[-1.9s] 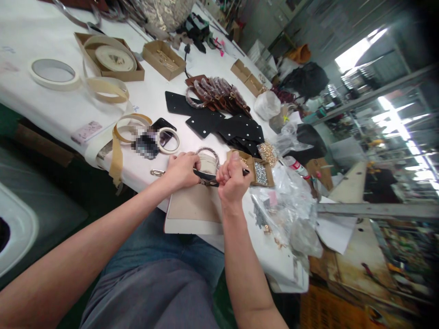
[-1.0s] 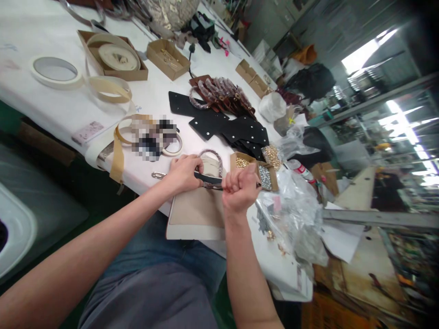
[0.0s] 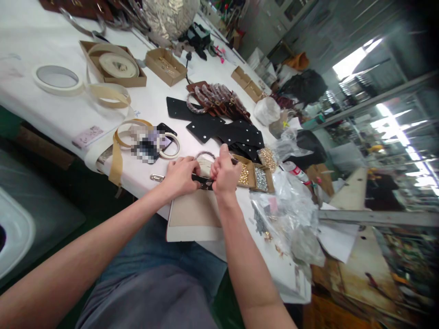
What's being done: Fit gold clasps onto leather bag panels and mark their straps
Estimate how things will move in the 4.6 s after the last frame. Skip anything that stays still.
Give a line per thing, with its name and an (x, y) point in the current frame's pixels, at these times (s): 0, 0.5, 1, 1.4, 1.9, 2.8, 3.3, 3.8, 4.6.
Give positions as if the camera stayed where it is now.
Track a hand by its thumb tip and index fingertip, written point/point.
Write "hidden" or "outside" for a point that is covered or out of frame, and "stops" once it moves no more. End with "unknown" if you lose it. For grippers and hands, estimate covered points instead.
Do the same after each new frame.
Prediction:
brown leather bag panel with handle and beige backing: (197, 209) (200, 208) (194, 209) (198, 210) (198, 209) (211, 212) (216, 208) (343, 227) (200, 208)
black metal hand tool: (230, 164) (210, 170) (229, 177) (249, 181) (245, 197) (240, 219) stops
left hand: (199, 183)/(198, 175) (198, 182)/(198, 175) (197, 181)/(199, 175) (199, 182)/(200, 175) (199, 182)/(200, 175) (186, 195)/(180, 182) (199, 194)/(190, 178) (221, 191)/(213, 179) (181, 194)/(180, 183)
right hand: (226, 143)/(223, 167) (203, 132)/(213, 148) (221, 156)/(219, 178) (247, 157)/(237, 181) unknown

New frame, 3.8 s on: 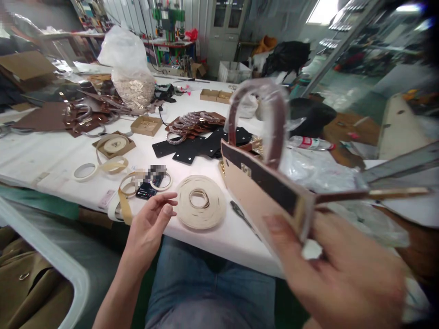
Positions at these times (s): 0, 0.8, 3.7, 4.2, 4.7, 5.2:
brown leather bag panel with handle and beige backing: (259, 196) (195, 224) (202, 220) (186, 224) (180, 227) (179, 226)
small gold clasp: hidden hidden (363, 239) (182, 203) (173, 203) (172, 204)
left hand: (172, 204)/(175, 196) (173, 217)/(170, 208) (175, 195)/(173, 199) (162, 198)/(166, 201) (161, 202)/(169, 199) (161, 203)/(166, 199)
right hand: (249, 225)/(251, 215) (199, 191)/(202, 181) (359, 240)/(369, 238) (182, 208)/(178, 196) (175, 204)/(175, 201) (172, 204)/(172, 204)

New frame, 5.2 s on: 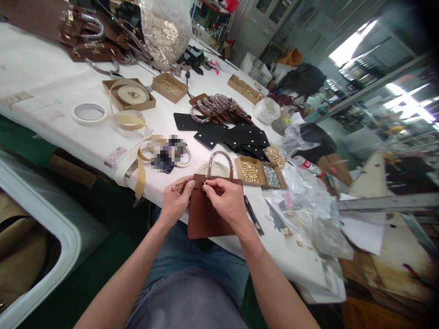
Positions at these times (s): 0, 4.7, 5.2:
brown leather bag panel with handle and beige backing: (210, 209) hidden (224, 217)
right hand: (206, 186)/(203, 185) (314, 244)/(311, 240) unknown

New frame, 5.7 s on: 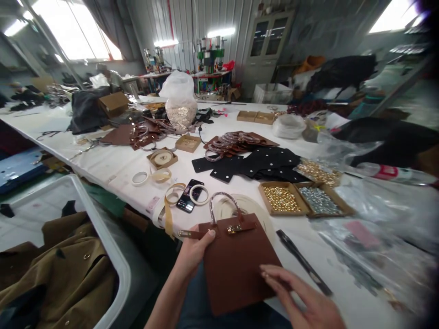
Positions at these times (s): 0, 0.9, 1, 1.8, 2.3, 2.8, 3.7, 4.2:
brown leather bag panel with handle and beige backing: (240, 262) (241, 275) (242, 273) (245, 271) (251, 274) (245, 272) (252, 283) (241, 273)
small gold clasp: (209, 231) hidden hidden (220, 238) (220, 241) (219, 244) hidden hidden
small gold clasp: hidden (261, 232) (265, 233) (267, 236) (266, 236) (273, 240) (271, 241) (267, 239)
left hand: (215, 231)/(217, 227) (218, 240)/(218, 236) (220, 241)/(219, 237) (228, 242)/(226, 237) (233, 251)/(230, 242) (228, 249)/(223, 240) (233, 252)/(227, 241) (220, 245)/(216, 235)

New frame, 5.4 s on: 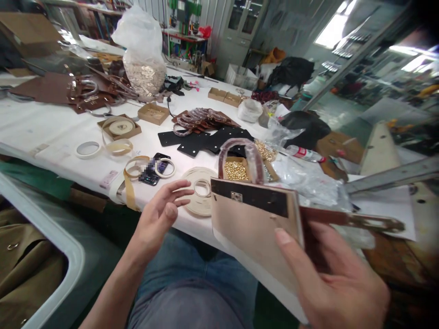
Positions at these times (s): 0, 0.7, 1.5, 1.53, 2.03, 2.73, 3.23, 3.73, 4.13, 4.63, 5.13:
brown leather bag panel with handle and beige backing: hidden (209, 213) (206, 206) (207, 206) (206, 204) (203, 206) (210, 205) (206, 203) (204, 205) stops
small metal backing plate: hidden hidden hidden hidden hidden (267, 207) (265, 211) (239, 190) (186, 185) stops
left hand: (171, 202)/(186, 184) (184, 182)/(184, 182) (186, 181)/(180, 175) (185, 181)/(180, 176) (186, 183)/(185, 177) (188, 187)/(182, 180) (190, 186)/(183, 186) (184, 184)/(178, 186) stops

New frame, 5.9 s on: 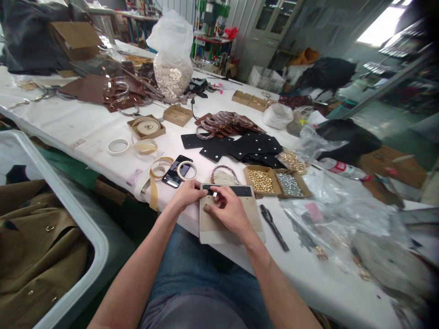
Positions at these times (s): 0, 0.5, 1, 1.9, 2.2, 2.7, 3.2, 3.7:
right hand: (212, 203)/(211, 190) (211, 196)/(206, 191) (211, 195)/(208, 192) (211, 195)/(208, 192) (212, 195)/(208, 192) (219, 190)/(214, 184) (212, 191)/(209, 190) (213, 191)/(209, 191)

